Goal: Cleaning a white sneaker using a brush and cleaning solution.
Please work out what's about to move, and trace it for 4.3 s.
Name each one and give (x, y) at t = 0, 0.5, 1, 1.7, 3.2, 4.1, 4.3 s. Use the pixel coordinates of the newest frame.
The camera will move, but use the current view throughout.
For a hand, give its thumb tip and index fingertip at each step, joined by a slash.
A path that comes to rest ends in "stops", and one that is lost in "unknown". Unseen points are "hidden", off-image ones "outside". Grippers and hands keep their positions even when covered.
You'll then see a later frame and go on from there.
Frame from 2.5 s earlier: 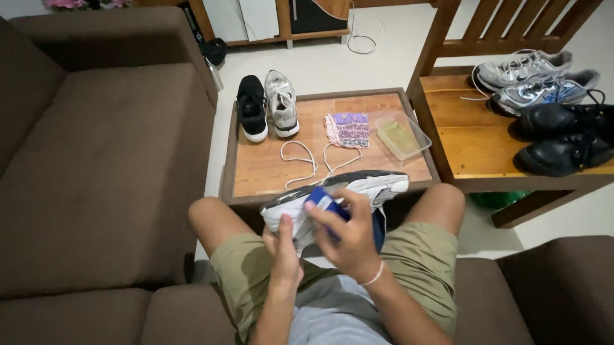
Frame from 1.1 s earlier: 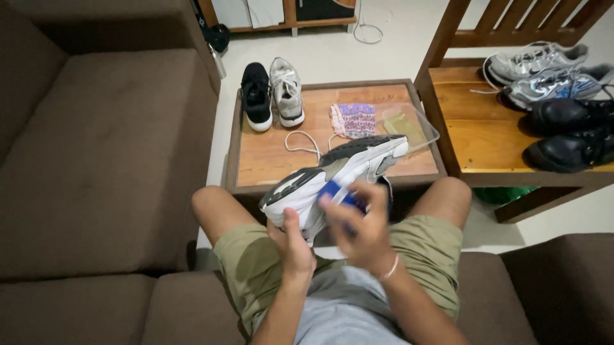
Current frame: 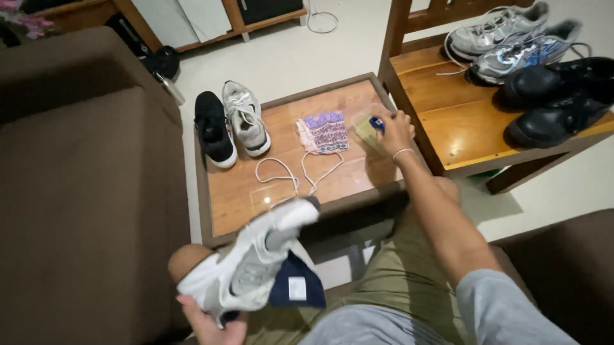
white and grey New Balance sneaker: (251, 261) (262, 267) (271, 259) (291, 243) (288, 238) (288, 205) (294, 212)
blue cleaning brush: (378, 125) (376, 127) (387, 143) (303, 278) (385, 149) (301, 209) (293, 228)
left hand: (179, 301)/(209, 271) (215, 300)/(251, 276) unknown
right hand: (379, 132)/(374, 116) (375, 132)/(372, 122) (386, 147)/(388, 129) (309, 282)/(293, 268) (381, 153)/(381, 136) (305, 225)/(291, 211) (295, 246)/(274, 234)

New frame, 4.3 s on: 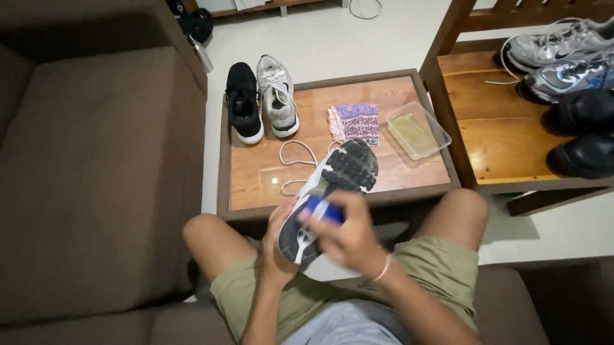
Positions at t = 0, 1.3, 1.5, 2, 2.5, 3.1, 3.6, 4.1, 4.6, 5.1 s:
white and grey New Balance sneaker: (326, 196) (348, 221) (338, 232) (333, 232) (331, 221) (315, 198) (312, 188) (308, 198) stops
blue cleaning brush: (324, 212) (314, 288) (384, 211) (396, 197) (373, 205) (402, 197) (434, 130) (420, 149) (422, 121) (417, 125)
left hand: (308, 237)/(291, 210) (317, 276)/(303, 241) (299, 268)/(301, 241) (296, 264)/(296, 232) (319, 261)/(300, 226) (308, 219)/(292, 202) (298, 212)/(288, 202) (294, 222)/(282, 211) stops
right hand: (322, 230)/(305, 215) (319, 304)/(292, 294) (367, 230)/(356, 211) (389, 204)/(383, 182) (369, 213)/(361, 193) (410, 191)/(411, 179) (429, 136)/(434, 123) (413, 152)/(419, 140) (419, 127)/(418, 111) (413, 129)/(414, 116)

